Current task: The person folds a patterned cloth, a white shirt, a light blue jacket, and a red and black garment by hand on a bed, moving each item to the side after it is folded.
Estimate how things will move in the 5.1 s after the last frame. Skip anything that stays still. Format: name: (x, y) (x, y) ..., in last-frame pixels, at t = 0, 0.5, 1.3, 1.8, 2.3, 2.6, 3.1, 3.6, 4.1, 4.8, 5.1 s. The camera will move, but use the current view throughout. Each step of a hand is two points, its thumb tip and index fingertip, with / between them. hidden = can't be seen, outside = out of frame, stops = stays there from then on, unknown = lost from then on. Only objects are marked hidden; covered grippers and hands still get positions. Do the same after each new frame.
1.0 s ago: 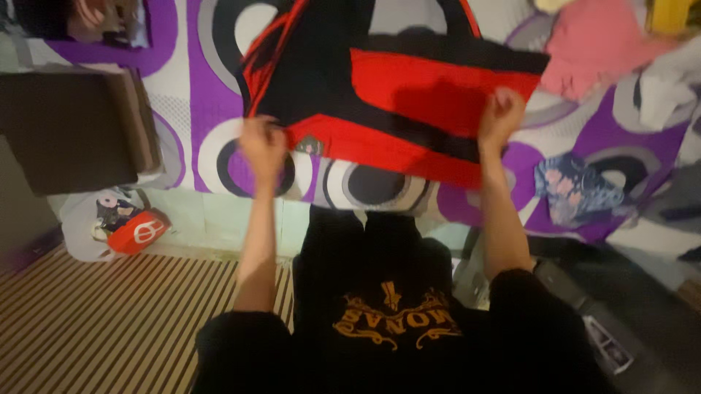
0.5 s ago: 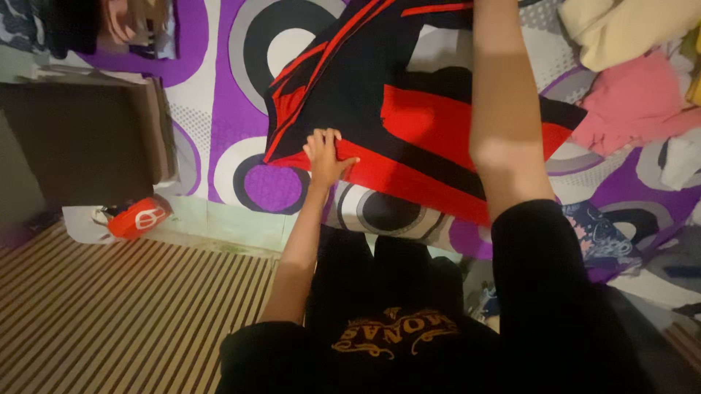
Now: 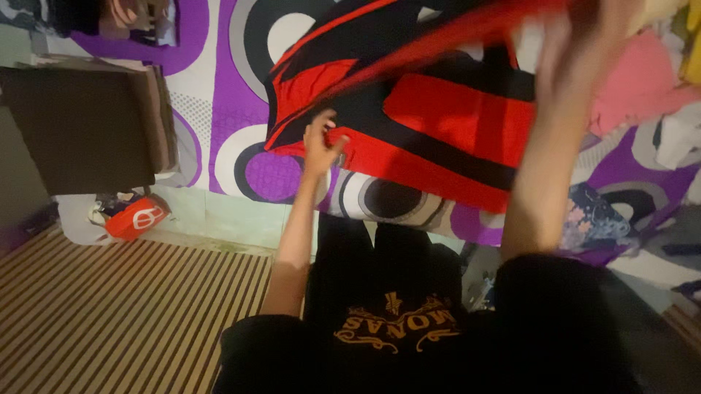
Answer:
red and black long-sleeved shirt: (400, 112) (412, 127) (426, 125) (414, 136) (398, 151) (396, 152) (413, 169) (404, 151) (403, 142) (406, 135) (403, 130)
left hand: (343, 140)/(332, 124) (285, 147)/(288, 139) (299, 62)/(277, 41) (285, 66)/(284, 66) (295, 140)/(291, 127) (289, 134)/(288, 124) (282, 131)/(286, 128) (285, 97)/(270, 101) (277, 56)/(259, 45) (327, 71)/(288, 60) (330, 68)/(290, 54)

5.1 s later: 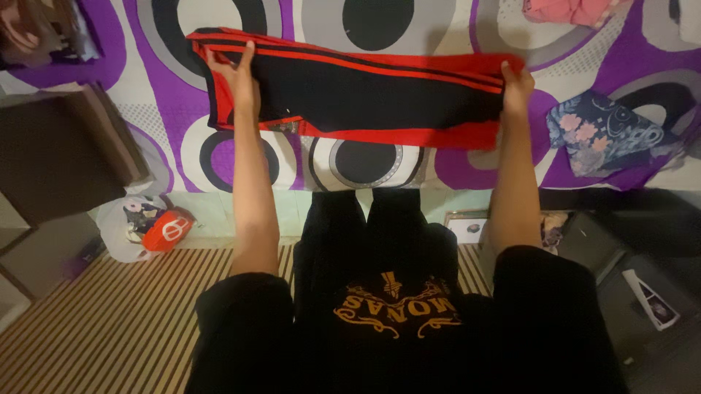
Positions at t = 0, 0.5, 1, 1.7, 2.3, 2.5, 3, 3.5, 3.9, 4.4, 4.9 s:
red and black long-sleeved shirt: (356, 95) (358, 91) (365, 98) (331, 108) (371, 117) (361, 117) (344, 113) (377, 125) (345, 121) (329, 131) (164, 131)
left hand: (252, 48)/(211, 45) (269, 50)/(259, 43) (374, 125)/(363, 91) (417, 144)/(422, 126) (465, 139)/(437, 103) (418, 122)/(410, 101) (369, 127)/(365, 100) (414, 141)/(391, 97) (317, 118)/(317, 110) (302, 124)/(304, 114) (114, 134)/(101, 125)
right hand: (508, 63)/(506, 63) (521, 60)/(519, 66) (480, 113)/(501, 106) (433, 130)/(451, 112) (437, 147)/(459, 121) (414, 159)/(441, 116) (387, 132)/(408, 96) (401, 138)/(422, 115) (357, 135)/(360, 116) (342, 136)/(342, 120) (199, 141)/(195, 121)

